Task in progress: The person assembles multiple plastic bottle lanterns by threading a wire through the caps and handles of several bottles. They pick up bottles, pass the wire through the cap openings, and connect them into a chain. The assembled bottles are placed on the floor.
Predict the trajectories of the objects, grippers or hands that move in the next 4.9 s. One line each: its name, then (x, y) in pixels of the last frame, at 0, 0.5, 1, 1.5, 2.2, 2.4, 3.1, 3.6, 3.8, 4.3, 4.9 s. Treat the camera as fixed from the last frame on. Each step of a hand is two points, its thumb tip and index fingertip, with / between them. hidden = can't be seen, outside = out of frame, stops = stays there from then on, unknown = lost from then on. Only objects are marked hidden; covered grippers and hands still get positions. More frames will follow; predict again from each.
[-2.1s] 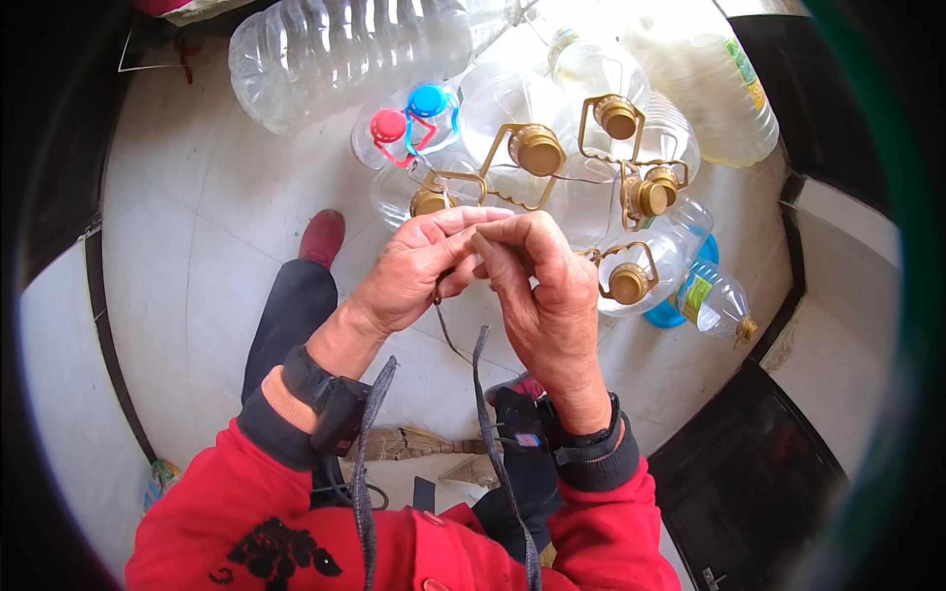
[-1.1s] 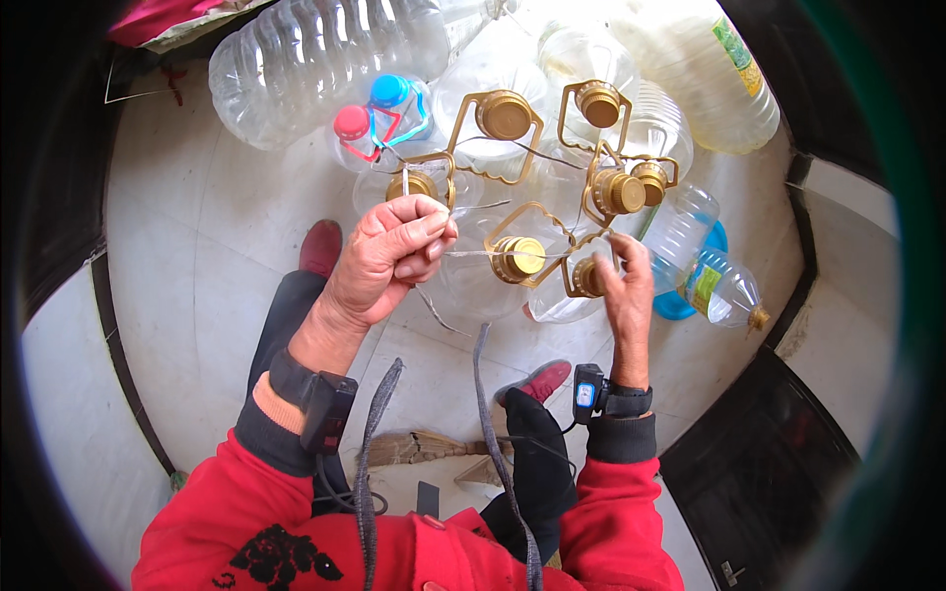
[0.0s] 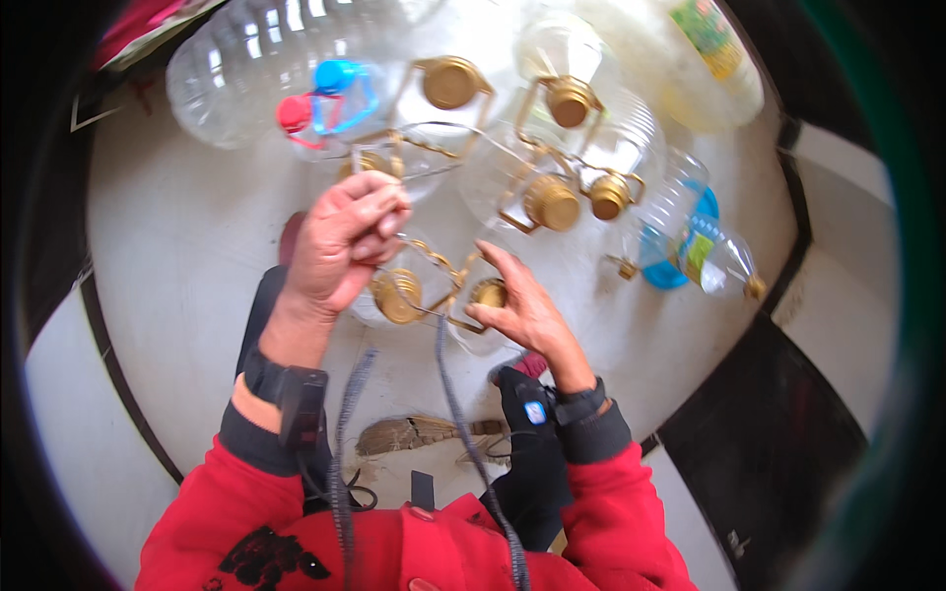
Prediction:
bunch of plastic bottles strung on a wire: (480, 163) (516, 157) (528, 160) (517, 171) (522, 171) (503, 161) (439, 152) (429, 162) (427, 159) (426, 153) (392, 174)
clear bottle with dark green label and gold cap: (664, 207) (664, 207) (664, 207) (664, 207) (659, 216) (665, 223) (609, 278) (544, 300) (620, 252) outside (464, 55)
left hand: (384, 193)/(399, 205) (386, 187)/(392, 200) (385, 182)/(393, 196) (397, 192)/(397, 210) (413, 197)/(418, 211) (421, 198)/(434, 208) (467, 204)/(481, 198) (474, 211)/(489, 201) (470, 210)/(484, 201) (465, 203)/(472, 200) (467, 200)/(487, 184)
right hand: (478, 310)/(487, 246) (590, 267)/(591, 257) (611, 274)/(613, 272) (598, 265)/(608, 266) (601, 285)/(601, 288) (629, 299)/(632, 302) (648, 202)/(648, 164) (586, 210)/(582, 163) (724, 205)/(728, 181) (718, 99)/(718, 50) (502, 213)/(510, 175)

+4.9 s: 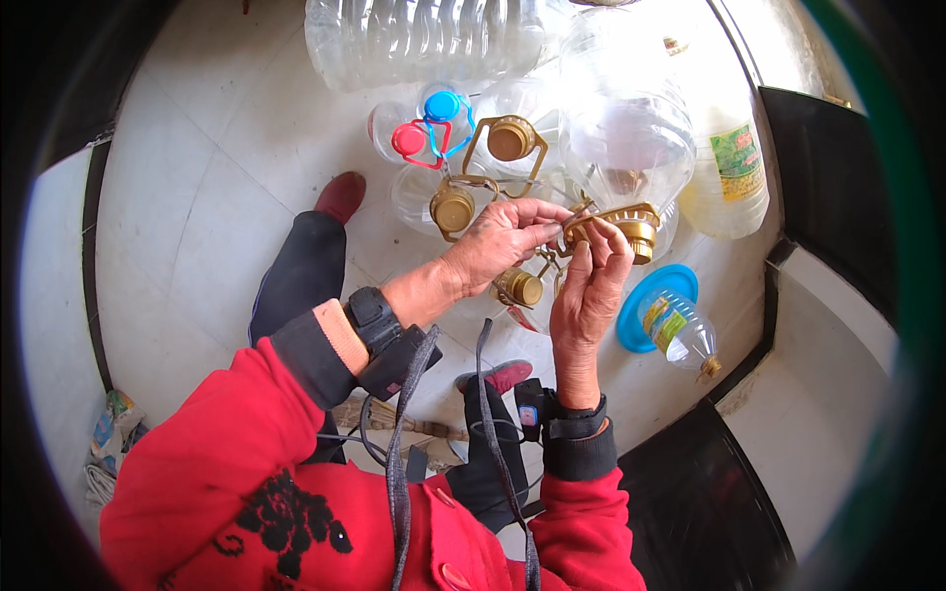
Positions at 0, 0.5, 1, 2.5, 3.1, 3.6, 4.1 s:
bunch of plastic bottles strung on a wire: (510, 185) (505, 184) (507, 182) (542, 182) (536, 206) (540, 205) (566, 225)
clear bottle with dark green label and gold cap: (628, 148) (631, 149) (631, 147) (624, 119) (624, 152) (665, 194) (711, 305)
left hand: (560, 228)/(574, 221) (564, 237)/(581, 232) (575, 228)/(569, 237) (571, 217)/(574, 218) (582, 266)/(584, 268) (576, 264)/(581, 259) (570, 256)/(576, 255)
right hand: (581, 246)/(599, 223) (577, 241)/(613, 223) (569, 239)/(614, 209) (574, 253)/(573, 237) (614, 288)/(613, 266) (720, 319)/(715, 302) (731, 432)/(738, 417)

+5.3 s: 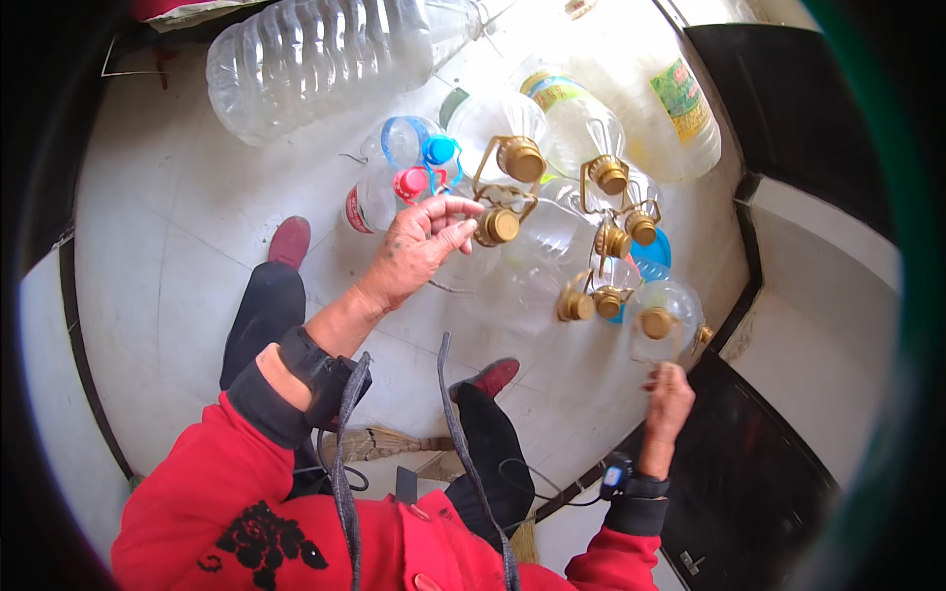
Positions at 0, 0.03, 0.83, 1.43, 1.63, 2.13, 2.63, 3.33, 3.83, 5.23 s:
bunch of plastic bottles strung on a wire: (525, 214) (527, 216) (500, 204) (534, 203) (576, 221) (550, 219) (553, 223) (538, 230) (533, 224) (524, 223)
clear bottle with dark green label and gold cap: (662, 318) (656, 322) (490, 341) (530, 336) (556, 355) (531, 340) (529, 337) (512, 338) (499, 338) (492, 337)
clear bottle with yellow-green label and gold cap: (684, 321) (684, 321) (684, 321) (684, 321) (684, 321) (684, 321) (684, 321) (697, 328) (697, 338) (676, 334)
left hand: (470, 222)/(482, 208) (472, 224)/(482, 208) (457, 218)/(468, 193) (427, 180)/(433, 140) (515, 305)/(550, 265) (507, 269)/(508, 276) (514, 287)/(514, 282) (515, 276)/(511, 264) (515, 267)/(510, 255) (513, 259)/(503, 246)
right hand: (665, 365)/(658, 367) (644, 371)/(640, 376) (660, 235)/(624, 244) (598, 263)/(572, 276) (564, 281)/(549, 279) (633, 271)/(632, 263) (663, 315)/(677, 315) (664, 307)/(681, 301) (667, 323)/(674, 324) (656, 325)/(652, 321)

